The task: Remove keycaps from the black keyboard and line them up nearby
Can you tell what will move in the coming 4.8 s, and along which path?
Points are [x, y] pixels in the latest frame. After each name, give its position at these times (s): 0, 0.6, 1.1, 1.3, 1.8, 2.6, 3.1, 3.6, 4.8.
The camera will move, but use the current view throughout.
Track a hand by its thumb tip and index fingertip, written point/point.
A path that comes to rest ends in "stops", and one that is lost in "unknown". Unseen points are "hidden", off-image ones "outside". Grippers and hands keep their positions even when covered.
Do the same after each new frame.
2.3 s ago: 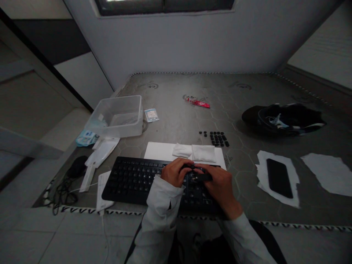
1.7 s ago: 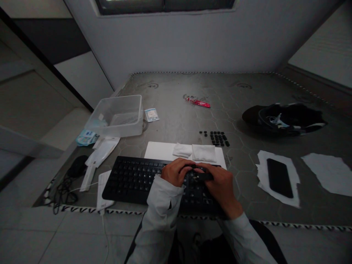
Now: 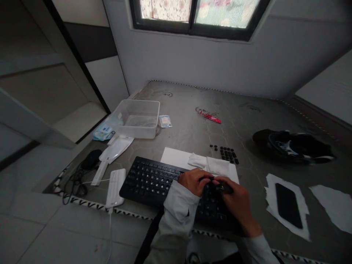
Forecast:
black pen-shaped prying tool: [224, 188] [252, 162] [226, 150] [222, 148] stops
right hand: [218, 184]/[215, 180] [239, 161]/[242, 160] [222, 155]/[225, 156] [219, 154]/[223, 155] [218, 154]/[222, 154] stops

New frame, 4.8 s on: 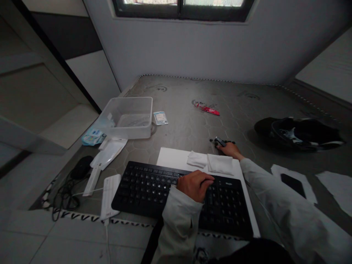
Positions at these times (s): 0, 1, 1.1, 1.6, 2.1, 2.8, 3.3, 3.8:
black pen-shaped prying tool: [221, 142] [221, 143] [221, 142] [251, 132] [283, 193] [255, 196] [252, 210] [251, 244]
left hand: [211, 181]/[214, 180] [211, 181]/[214, 180] [211, 181]/[214, 180] [212, 181]/[214, 180] [220, 193]/[218, 191] [216, 191]/[214, 193] [213, 199]/[215, 197] [212, 201]/[216, 197]
right hand: [217, 147]/[222, 149] [219, 148]/[223, 148] [219, 147]/[223, 148] [240, 133]/[237, 138] [262, 181]/[258, 195] [237, 186]/[236, 201] [232, 194]/[231, 212] [225, 212]/[233, 235]

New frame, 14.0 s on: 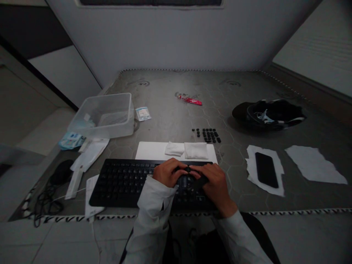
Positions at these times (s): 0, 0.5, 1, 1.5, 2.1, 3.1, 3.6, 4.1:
black pen-shaped prying tool: [200, 183] [200, 181] [199, 179] [199, 179] [218, 164] [205, 135] [203, 135] hidden
black keycap: [188, 169] [188, 166] [187, 166] [186, 166] [207, 152] hidden hidden [203, 140]
right hand: [192, 172]/[190, 168] [192, 171]/[190, 165] [194, 166]/[192, 167] [192, 169]/[192, 170] [210, 156]/[211, 155] [201, 138]/[205, 140] [200, 139]/[204, 141] unknown

